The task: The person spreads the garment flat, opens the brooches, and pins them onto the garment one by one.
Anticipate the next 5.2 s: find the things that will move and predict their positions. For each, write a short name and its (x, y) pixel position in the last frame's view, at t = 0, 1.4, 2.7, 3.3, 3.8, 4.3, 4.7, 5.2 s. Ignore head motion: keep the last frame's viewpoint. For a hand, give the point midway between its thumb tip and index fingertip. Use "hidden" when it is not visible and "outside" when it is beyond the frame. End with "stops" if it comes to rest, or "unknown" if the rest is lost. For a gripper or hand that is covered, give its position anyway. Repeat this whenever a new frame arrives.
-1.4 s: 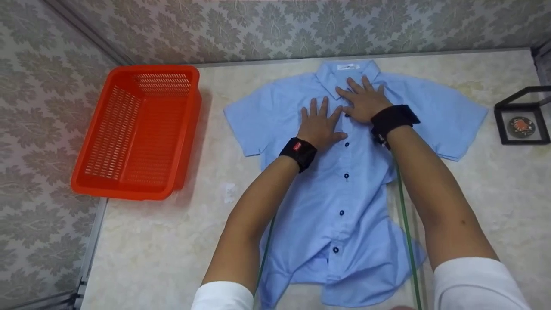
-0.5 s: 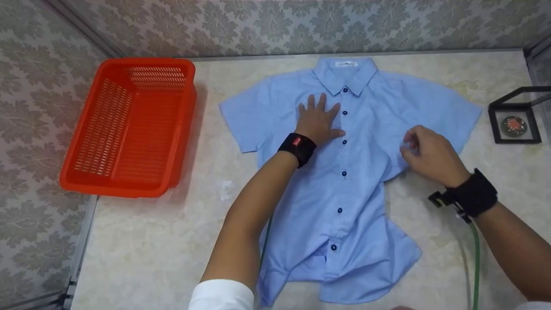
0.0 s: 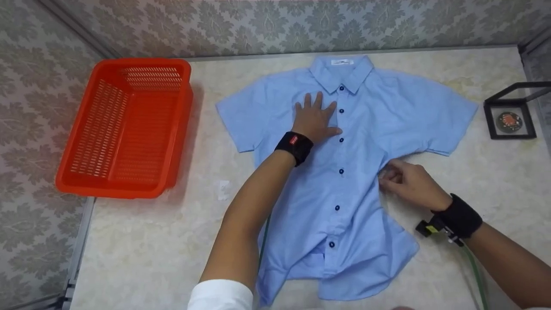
right hand: (375, 177) (402, 197) (425, 261) (425, 223) (394, 216) (397, 229) (430, 171) (506, 116)

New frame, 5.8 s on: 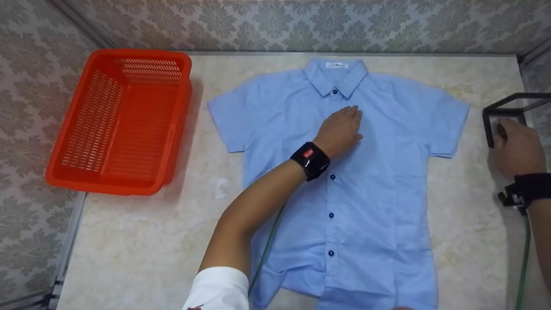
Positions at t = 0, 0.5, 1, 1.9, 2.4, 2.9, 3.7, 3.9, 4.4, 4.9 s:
round green and orange brooch: (502, 131) (508, 129) (514, 126) (429, 119) (408, 116) (388, 115) (379, 116) (380, 115) stops
left hand: (354, 123) (367, 119) (361, 118) (361, 117) (361, 117) (360, 114) (358, 115) (360, 116) (362, 117) (365, 116)
right hand: (492, 124) (505, 118) (506, 117) (423, 115) (394, 112) (377, 112) (372, 114) (375, 116) (377, 108) (376, 111)

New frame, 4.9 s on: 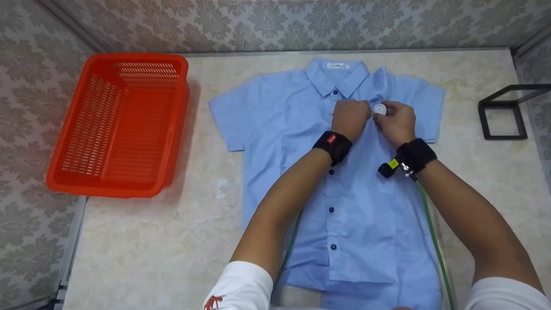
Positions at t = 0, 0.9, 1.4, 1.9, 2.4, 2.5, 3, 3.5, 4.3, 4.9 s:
left hand: (362, 113) (361, 113) (360, 117) (354, 112) (352, 117) (352, 117) (353, 116) (352, 115) (289, 100) (265, 108)
right hand: (373, 107) (371, 109) (365, 107) (365, 106) (365, 104) (364, 104) (366, 105) (366, 106) (380, 99) (388, 100)

